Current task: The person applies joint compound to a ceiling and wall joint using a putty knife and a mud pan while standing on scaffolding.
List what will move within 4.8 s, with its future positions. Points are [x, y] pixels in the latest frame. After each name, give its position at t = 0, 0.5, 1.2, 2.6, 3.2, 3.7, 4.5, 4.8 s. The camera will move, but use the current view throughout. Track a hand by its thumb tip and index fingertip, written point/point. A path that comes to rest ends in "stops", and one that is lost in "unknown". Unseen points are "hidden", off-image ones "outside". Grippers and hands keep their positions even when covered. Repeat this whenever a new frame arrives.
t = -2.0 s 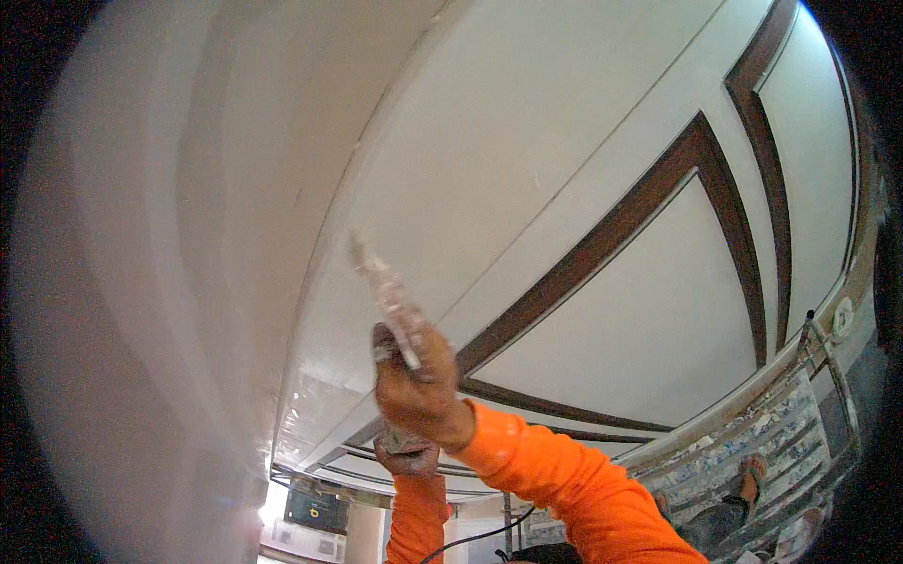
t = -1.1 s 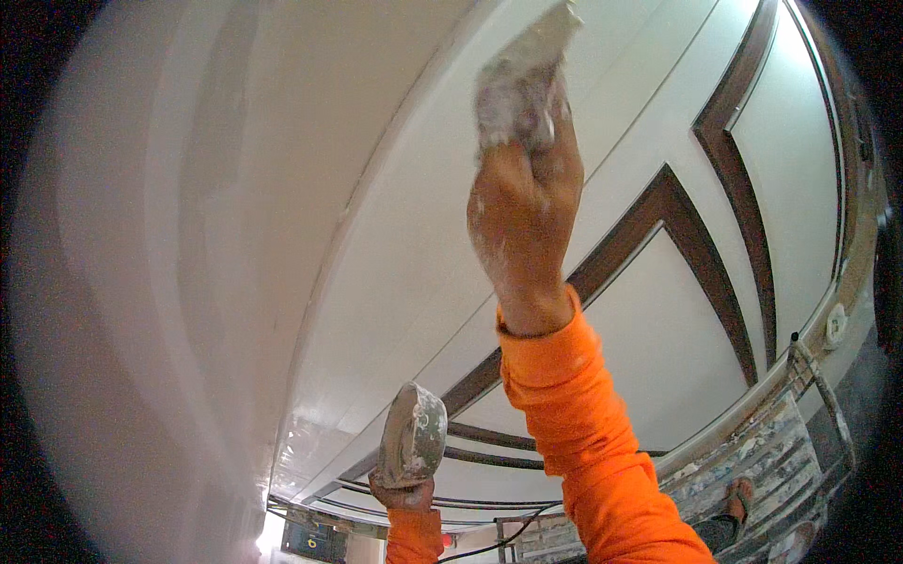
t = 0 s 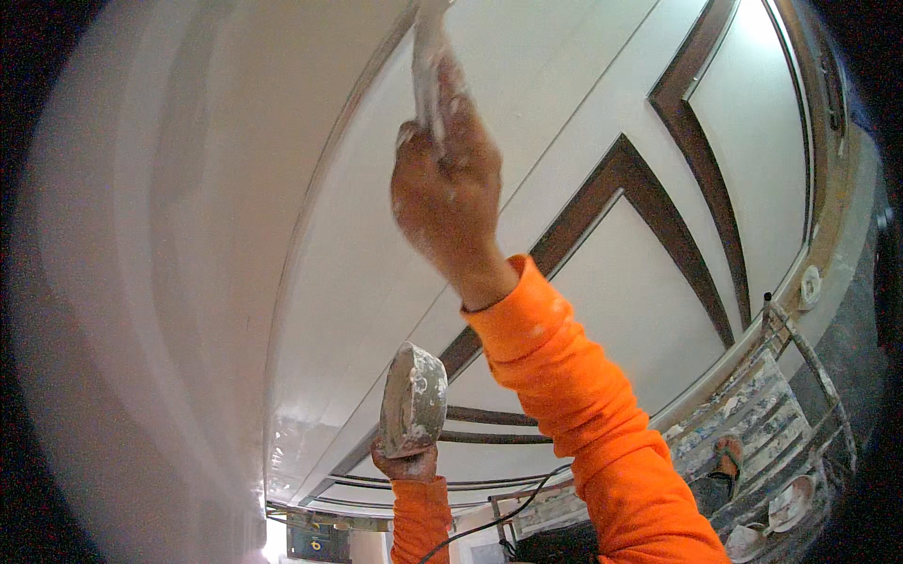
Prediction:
compound-covered putty scraper: [430, 63] [318, 302] hidden [522, 90] outside [567, 70] [500, 50] [694, 38]
round bowl of joint compound: [413, 400] [393, 434] [453, 383] [420, 406] [452, 363] [442, 375] [455, 371] [460, 363]
left hand: [376, 437]/[389, 414] [394, 442]/[383, 431] [409, 411]/[428, 386] [411, 432]/[406, 414] [409, 398]/[426, 371] [405, 408]/[421, 380] [418, 397]/[432, 385] [412, 407]/[425, 395]
right hand: [423, 135]/[440, 57] [355, 340]/[335, 297] unknown

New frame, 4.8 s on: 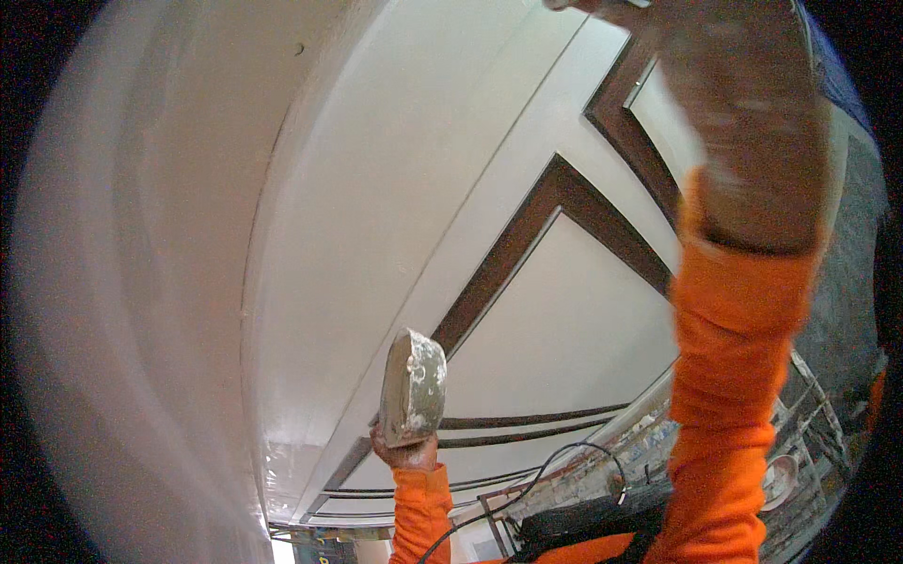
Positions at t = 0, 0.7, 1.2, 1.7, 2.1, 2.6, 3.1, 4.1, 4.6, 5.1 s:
compound-covered putty scraper: [593, 6] [303, 211] [255, 320] [320, 204] [283, 317] [286, 311] [298, 313] [327, 373] [260, 415] [263, 453]
round bowl of joint compound: [413, 388] [376, 447] [383, 447] [382, 440] [376, 446] [396, 432] [392, 454] [376, 478] [364, 504] [364, 492]
left hand: [373, 438]/[384, 424] [379, 473]/[369, 458] [354, 476]/[361, 457] [359, 466]/[365, 449] [365, 471]/[366, 456] [364, 465]/[374, 450] [366, 484]/[374, 464] [359, 502]/[363, 487] [344, 524]/[349, 505] [344, 521]/[348, 503]
right hand: [603, 19]/outside [322, 279]/[307, 221] [283, 303]/[270, 264] [325, 233]/[319, 184] [306, 349]/[291, 325] [338, 311]/[314, 273] [299, 332]/[292, 304] [339, 393]/[337, 348] [287, 440]/[266, 428] [287, 460]/[273, 431]

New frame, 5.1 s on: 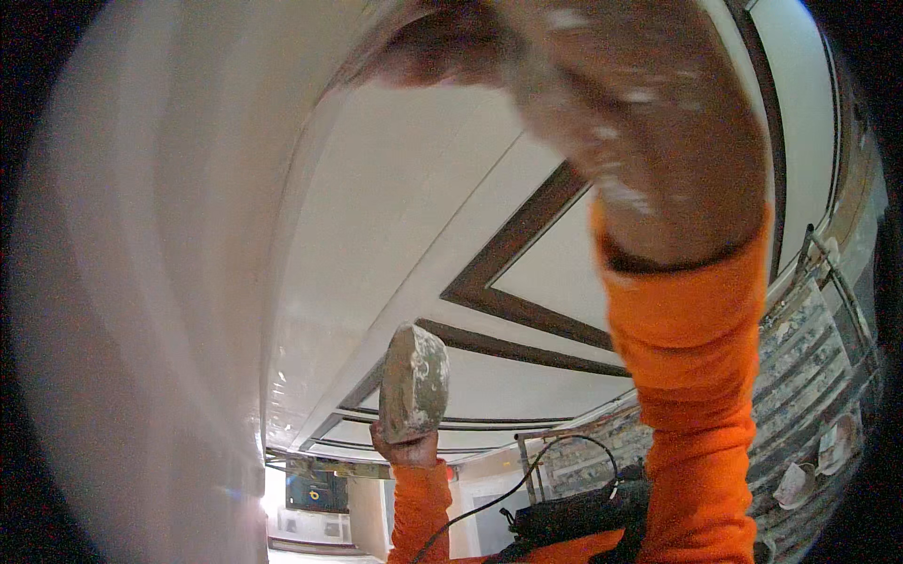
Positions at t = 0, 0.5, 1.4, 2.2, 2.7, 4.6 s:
compound-covered putty scraper: [381, 42] [351, 171] [538, 342] [588, 422] [549, 418] [430, 443]
round bowl of joint compound: [413, 382] [401, 396] [526, 383] [527, 415] [539, 421] [441, 475]
left hand: [375, 423]/[385, 397] [391, 429]/[388, 408] [490, 431]/[496, 392] [535, 444]/[530, 416] [519, 453]/[532, 419] [458, 499]/[449, 492]
right hand: [515, 0]/outside [365, 221]/[352, 167] [551, 330]/[539, 327] [561, 407]/[567, 401] [555, 409]/[543, 406] [419, 434]/[414, 427]

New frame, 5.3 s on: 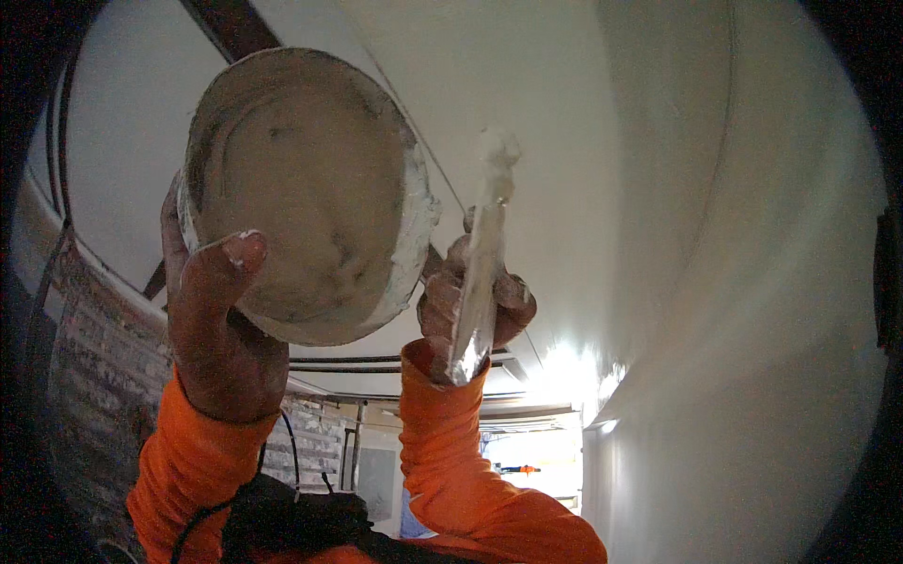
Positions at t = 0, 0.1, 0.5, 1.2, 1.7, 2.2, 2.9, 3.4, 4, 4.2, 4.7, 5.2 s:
compound-covered putty scraper: [481, 261] [475, 260] [488, 191] [699, 246] [632, 104] [708, 185] [473, 289] [438, 422] [446, 477] [425, 466] [462, 376] [627, 407]
round bowl of joint compound: [308, 197] [262, 177] [286, 101] [565, 106] [465, 58] [509, 130] [336, 172] [326, 290] [384, 398] [374, 403] [120, 257] [102, 244]
left hand: [251, 261]/[231, 212] [206, 243]/[186, 177] [239, 168]/[208, 119] [585, 51]/[534, 10] [455, 16]/outside [540, 105]/[455, 40] [247, 129]/[286, 90] [248, 263]/[280, 208] [397, 397]/[374, 353] [368, 388]/[357, 354] [67, 309]/[82, 199] unknown
right hand: [512, 280]/[477, 202] [510, 286]/[472, 192] [523, 227]/[480, 135] [697, 286]/[683, 206] [651, 151]/[637, 91] [695, 247]/[694, 163] [434, 324]/[470, 272] [450, 467]/[448, 424] [427, 475]/[430, 465] [433, 444]/[431, 428] [456, 407]/[464, 385] [618, 409]/[637, 400]

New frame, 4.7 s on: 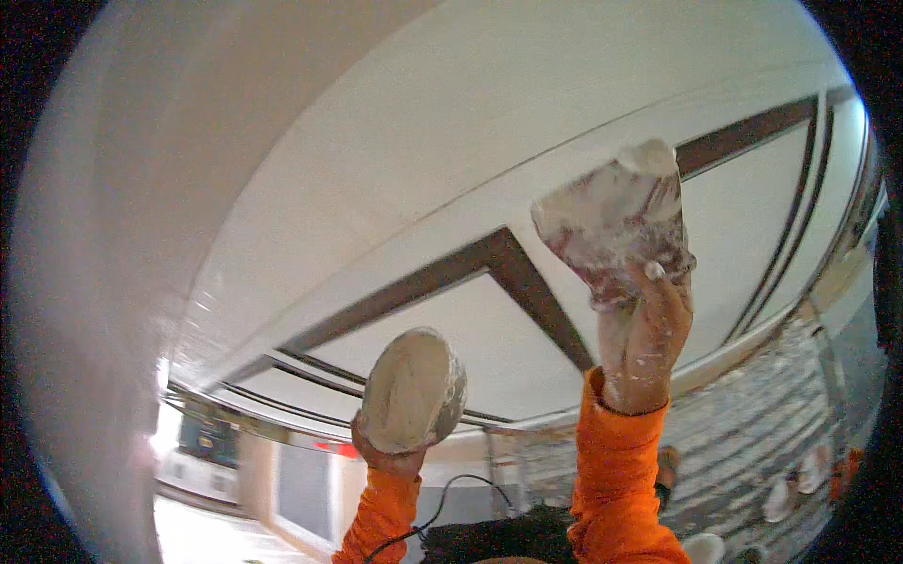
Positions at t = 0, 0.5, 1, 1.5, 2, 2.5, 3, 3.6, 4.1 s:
compound-covered putty scraper: [615, 223] outside [768, 46] [356, 80] outside outside outside [293, 169] [502, 84]
round bowl of joint compound: [415, 391] [382, 394] [379, 402] [321, 450] [331, 406] [336, 379] [318, 405] [326, 407] [337, 415]
left hand: [386, 424]/[382, 391] [324, 418]/[354, 387] [324, 422]/[358, 382] [278, 480]/[297, 452] [300, 406]/[330, 368] [298, 395]/[315, 370] [270, 428]/[294, 406] [301, 416]/[322, 382] [294, 439]/[318, 413]
right hand: [645, 259]/[655, 214] outside [809, 103]/[803, 47] [337, 154]/[350, 49] outside unknown

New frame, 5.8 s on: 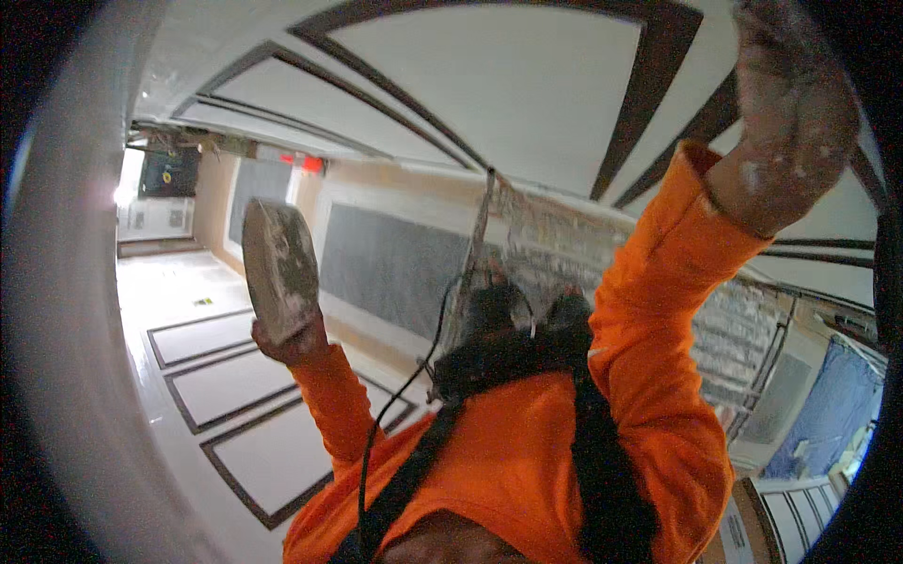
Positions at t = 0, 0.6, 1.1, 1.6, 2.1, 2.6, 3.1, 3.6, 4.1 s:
compound-covered putty scraper: [769, 25] hidden hidden hidden hidden hidden outside hidden outside
round bowl of joint compound: [281, 271] hidden hidden hidden hidden hidden [270, 113] [286, 86] [275, 88]

